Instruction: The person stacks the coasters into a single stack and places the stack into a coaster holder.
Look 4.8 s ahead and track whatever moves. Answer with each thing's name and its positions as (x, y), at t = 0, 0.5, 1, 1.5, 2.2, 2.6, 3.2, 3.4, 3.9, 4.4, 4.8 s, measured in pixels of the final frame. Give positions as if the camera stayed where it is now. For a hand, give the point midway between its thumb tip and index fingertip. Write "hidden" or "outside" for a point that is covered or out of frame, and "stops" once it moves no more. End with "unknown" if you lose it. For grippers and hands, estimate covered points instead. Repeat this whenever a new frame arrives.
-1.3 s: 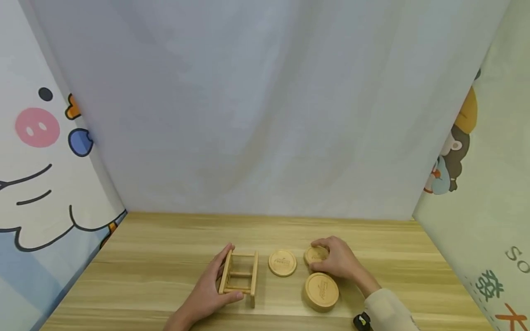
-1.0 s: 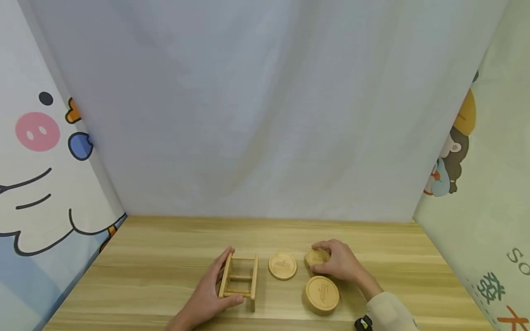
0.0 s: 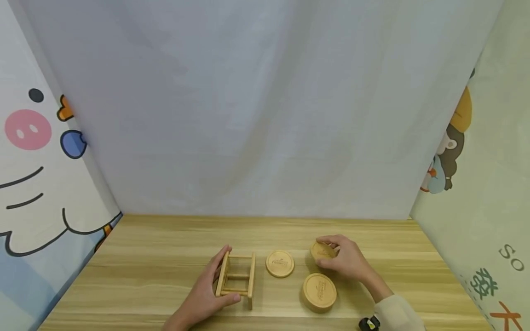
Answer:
round wooden coaster: (325, 253) (324, 258) (324, 267) (324, 276) (322, 284) (321, 286) stops
right hand: (309, 246) (310, 250) (309, 260) (310, 268) (308, 277) (307, 280) (307, 282) (306, 283) (306, 282) stops

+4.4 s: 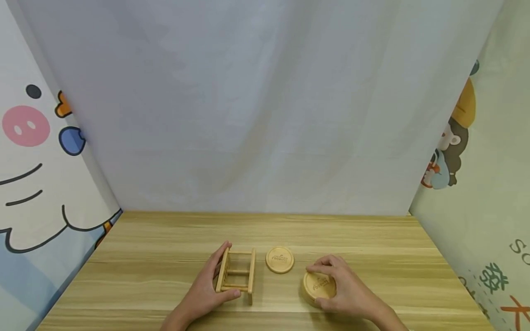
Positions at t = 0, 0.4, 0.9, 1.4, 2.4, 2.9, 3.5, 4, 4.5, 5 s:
right hand: (305, 278) (302, 276) (295, 267) (284, 259) (267, 240) (268, 240) (271, 250) (272, 254) stops

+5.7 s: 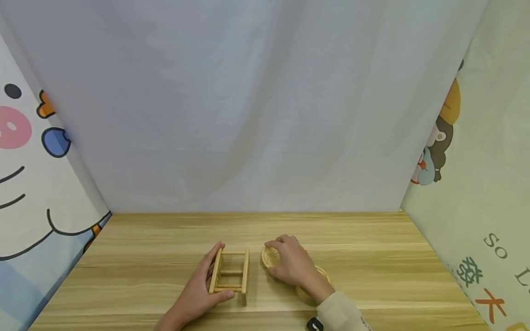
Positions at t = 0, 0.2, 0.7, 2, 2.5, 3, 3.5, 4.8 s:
round wooden coaster: (272, 257) (273, 256) (273, 254) (275, 254) (276, 254) (277, 256) (279, 258) (292, 268)
right hand: (264, 253) (264, 251) (264, 249) (265, 246) (265, 246) (265, 250) (268, 253) (280, 260)

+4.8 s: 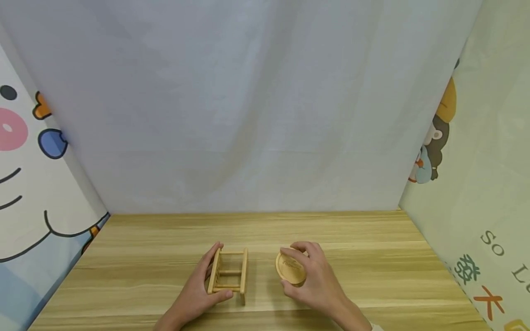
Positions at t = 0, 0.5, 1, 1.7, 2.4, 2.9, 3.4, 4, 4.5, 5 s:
round wooden coaster: (291, 268) (300, 268) (309, 269) (311, 275) stops
right hand: (278, 259) (286, 260) (294, 262) (296, 266) (296, 271) (294, 272) (295, 271) (305, 277) stops

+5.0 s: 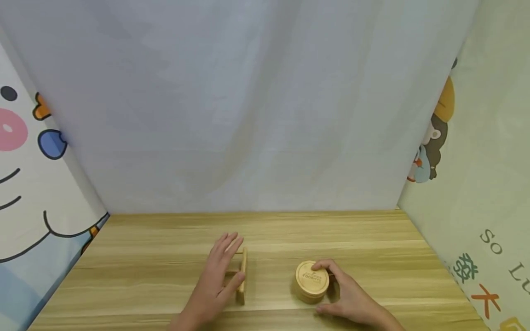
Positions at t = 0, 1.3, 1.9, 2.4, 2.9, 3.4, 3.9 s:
left hand: (243, 248) (283, 256) (291, 260) (295, 266) (295, 266) (293, 265) (290, 262)

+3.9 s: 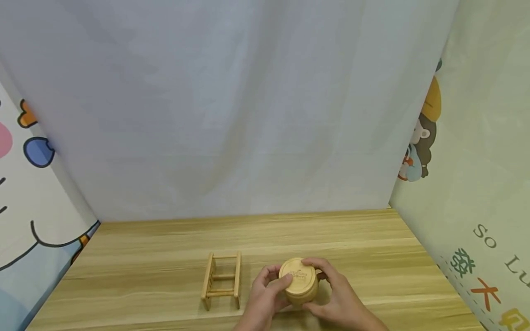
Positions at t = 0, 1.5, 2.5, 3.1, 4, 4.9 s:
stack of round wooden coasters: (298, 280) (314, 283) (315, 282) (307, 278) (258, 266) (224, 264)
left hand: (285, 264) (292, 268) (295, 268) (287, 262) (241, 252) (213, 247)
right hand: (295, 276) (299, 272) (298, 272) (291, 269) (245, 261) (214, 259)

